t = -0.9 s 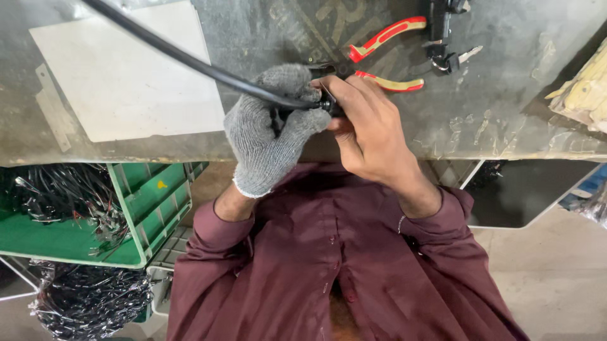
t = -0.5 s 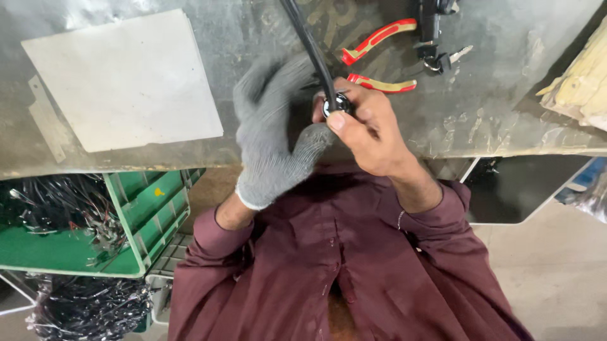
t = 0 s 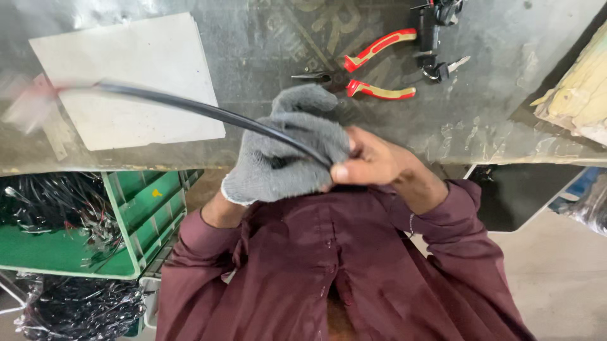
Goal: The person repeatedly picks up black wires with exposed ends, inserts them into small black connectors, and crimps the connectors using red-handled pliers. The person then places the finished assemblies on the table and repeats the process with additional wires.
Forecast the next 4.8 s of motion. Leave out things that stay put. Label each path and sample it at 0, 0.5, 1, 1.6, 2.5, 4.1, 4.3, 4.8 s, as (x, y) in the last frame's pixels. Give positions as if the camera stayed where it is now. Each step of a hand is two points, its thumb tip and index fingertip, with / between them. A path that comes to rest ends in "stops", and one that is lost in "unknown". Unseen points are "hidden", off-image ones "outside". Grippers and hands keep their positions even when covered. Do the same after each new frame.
red-handled pliers: (358, 74) (358, 74) (387, 106) (346, 113) (347, 123) (345, 77) stops
black sleeved wire with connector: (211, 112) (252, 41) (393, 64) (385, 72) (376, 68) hidden hidden hidden
black sleeved wire with connector: hidden hidden hidden hidden hidden hidden (313, 169) (463, 83)
left hand: (323, 175)/(330, 154) (273, 96)/(282, 70) (308, 142)/(325, 117) (300, 160)/(301, 116) (292, 138)/(296, 98) unknown
right hand: (337, 169)/(311, 150) (305, 139)/(331, 64) (358, 99)/(367, 71) (316, 101)/(352, 97) (335, 128)/(350, 110) (312, 105)/(353, 55) (346, 133)/(337, 98) (472, 116)/(417, 158)

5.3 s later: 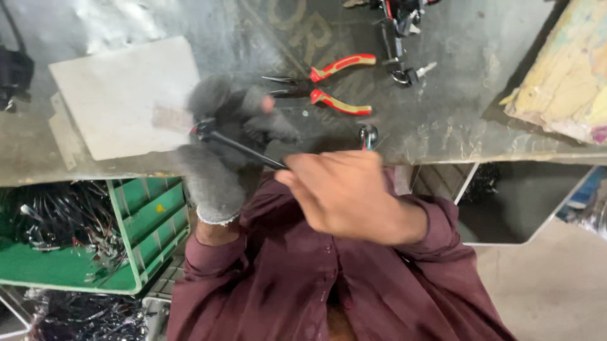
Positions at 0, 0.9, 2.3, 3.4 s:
black sleeved wire with connector: (275, 165) (420, 179) (186, 105) (205, 89)
left hand: (250, 150)/(250, 132) (368, 193)/(370, 174) (292, 133)/(273, 103) (312, 146)/(314, 116)
right hand: (289, 175)/(298, 170) (559, 172)/(511, 182) (311, 133)/(307, 102) (319, 139)/(299, 120)

